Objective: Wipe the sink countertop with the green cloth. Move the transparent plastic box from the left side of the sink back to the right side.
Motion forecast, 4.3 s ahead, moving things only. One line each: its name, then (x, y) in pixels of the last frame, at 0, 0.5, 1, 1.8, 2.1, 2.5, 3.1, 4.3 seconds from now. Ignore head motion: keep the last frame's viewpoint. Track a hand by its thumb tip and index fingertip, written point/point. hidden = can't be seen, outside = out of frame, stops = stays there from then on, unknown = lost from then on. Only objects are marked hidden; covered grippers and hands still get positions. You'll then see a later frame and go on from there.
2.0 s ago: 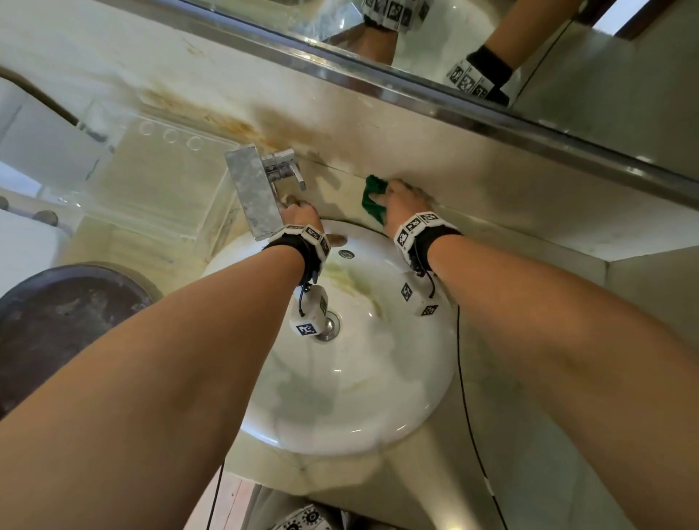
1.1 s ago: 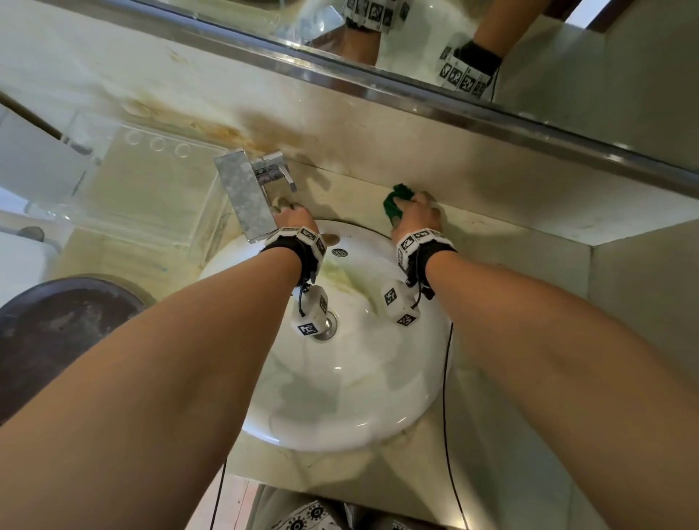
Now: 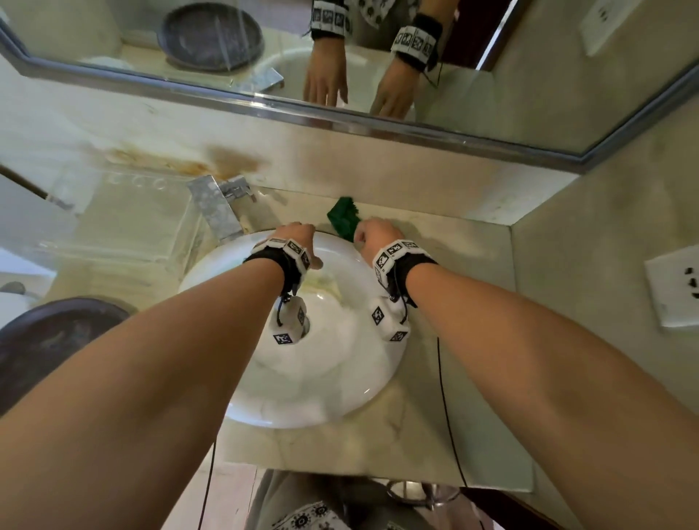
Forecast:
transparent plastic box: (133, 219) (133, 219) (133, 219) (133, 219) (133, 219) (119, 213) (103, 214) (223, 179)
left hand: (320, 262)/(308, 233) (300, 296)/(278, 257) (172, 291)/(142, 255) (65, 231)/(21, 222) (74, 215)/(37, 224) (65, 192)/(54, 232) (3, 187)/(25, 237) (73, 136)/(114, 207)
right hand: (367, 242)/(359, 244) (341, 275)/(345, 276) (227, 265)/(244, 273) (142, 219)/(188, 215) (137, 205)/(196, 224) (147, 194)/(199, 222) (149, 196)/(192, 237) (321, 149)/(357, 206)

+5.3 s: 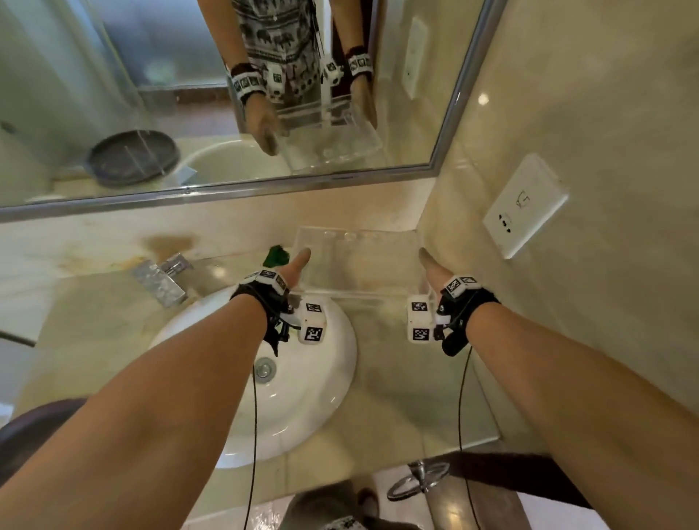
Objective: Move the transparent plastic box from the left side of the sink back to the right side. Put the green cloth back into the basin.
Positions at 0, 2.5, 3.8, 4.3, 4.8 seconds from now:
transparent plastic box: (358, 263) (381, 252) (375, 253) stops
left hand: (316, 243)/(290, 259) (367, 264)/(343, 274) (350, 278)/(331, 252) (274, 282)/(260, 265) (268, 265)/(269, 247)
right hand: (418, 244)/(428, 278) (403, 255)/(403, 277) (387, 272)/(390, 273) (323, 280)/(323, 270) (291, 269)/(298, 265)

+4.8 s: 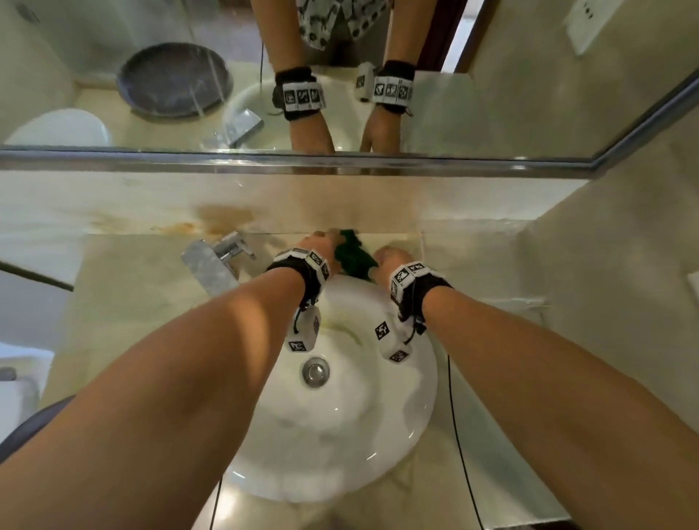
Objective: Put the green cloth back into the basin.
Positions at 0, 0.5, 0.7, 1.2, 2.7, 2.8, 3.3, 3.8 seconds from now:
green cloth: (353, 255) (352, 256) (355, 252) (348, 255) outside outside (5, 520) (59, 497)
left hand: (343, 260)/(344, 235) (338, 242)/(338, 238) (334, 235)/(338, 225) (322, 227)/(326, 222) outside outside outside (28, 507)/(25, 502)
right hand: (372, 270)/(377, 263) (362, 258)/(366, 266) (367, 246)/(370, 247) (365, 227)/(366, 230) outside outside outside/(21, 468) (81, 470)/(77, 458)

